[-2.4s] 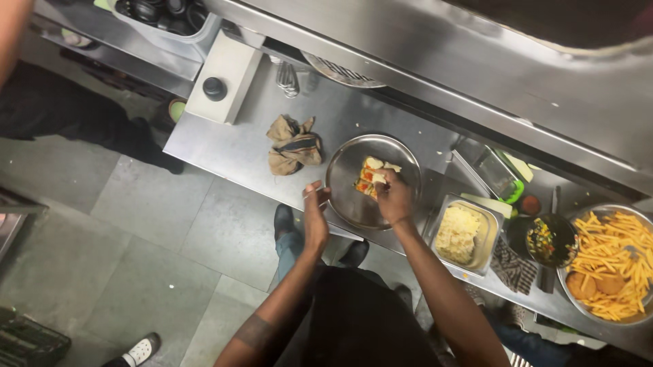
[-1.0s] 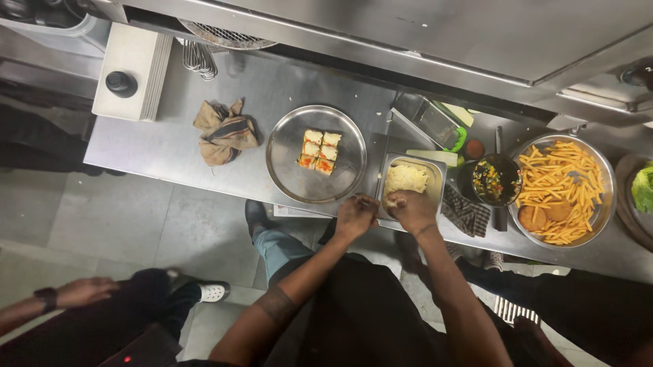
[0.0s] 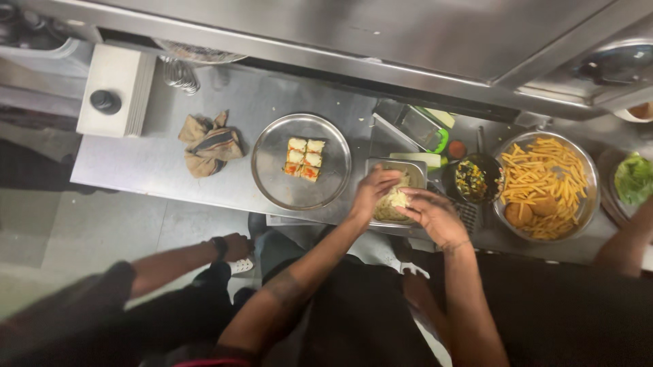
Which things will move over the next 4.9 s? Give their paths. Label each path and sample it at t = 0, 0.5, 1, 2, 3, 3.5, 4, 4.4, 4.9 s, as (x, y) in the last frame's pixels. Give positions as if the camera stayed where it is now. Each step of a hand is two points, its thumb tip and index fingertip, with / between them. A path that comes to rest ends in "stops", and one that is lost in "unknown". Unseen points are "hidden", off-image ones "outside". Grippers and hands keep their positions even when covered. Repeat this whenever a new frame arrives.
clump of grated cheese: (399, 199) (404, 186) (387, 165) (387, 167) (393, 166) (409, 180) (420, 190) (413, 187) (402, 183)
left hand: (376, 167)/(395, 174) (413, 153)/(436, 168) (395, 130)/(421, 141) (383, 130)/(420, 143) (391, 128)/(429, 142) (406, 139)/(447, 146) (415, 151)/(450, 154) (412, 151)/(451, 152) (392, 147)/(431, 152)
right hand: (413, 201)/(406, 194) (413, 188)/(413, 174) (424, 184)/(427, 174) (389, 167)/(385, 151) (384, 183)/(407, 152) (413, 194)/(441, 167) (404, 200)/(431, 174) (396, 205)/(434, 180) (376, 203)/(407, 177)

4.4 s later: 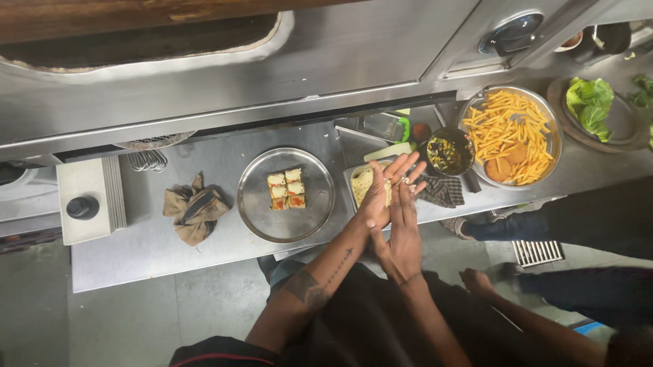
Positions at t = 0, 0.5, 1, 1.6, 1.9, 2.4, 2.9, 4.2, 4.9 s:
clump of grated cheese: (388, 194) (377, 193) (369, 203) (402, 202) (317, 204) (292, 210) stops
left hand: (370, 166)/(408, 154) (352, 168)/(391, 159) (334, 171)/(374, 167) (360, 192)/(374, 200) (232, 222)/(251, 218) (211, 239)/(237, 236) (253, 228)/(268, 232) (348, 225)/(348, 225) (349, 229)/(349, 226)
right hand: (369, 221)/(396, 187) (351, 225)/(372, 192) (382, 210)/(374, 201) (399, 212)/(398, 203) (308, 213)/(308, 205) (282, 217)/(281, 209) (303, 216)/(301, 207) (369, 216)/(366, 213) (359, 215)/(356, 210)

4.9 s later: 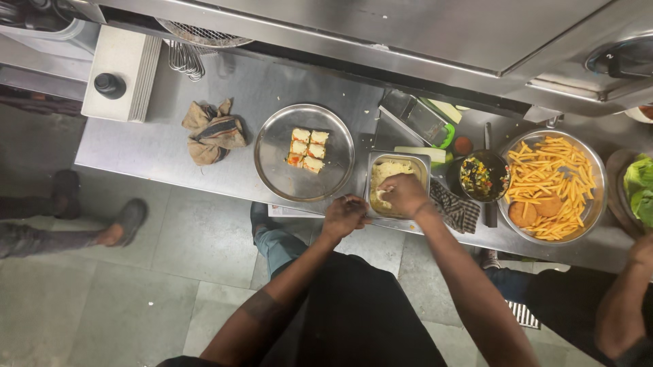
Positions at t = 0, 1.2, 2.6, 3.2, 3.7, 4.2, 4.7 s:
clump of grated cheese: (383, 194) (403, 193) (403, 186) (403, 178) (400, 173) (388, 180) (380, 186)
left hand: (363, 207)/(364, 205) (399, 149)/(439, 168) (389, 149)/(429, 157) (384, 139)/(426, 143) (369, 131)/(417, 132) (407, 139)/(415, 137) (300, 163)/(335, 168)
right hand: (379, 197)/(378, 191) (409, 196)/(414, 182) (404, 217)/(410, 184) (387, 201)/(418, 165) (373, 195)/(399, 156) (406, 179)/(401, 171) (369, 187)/(374, 177)

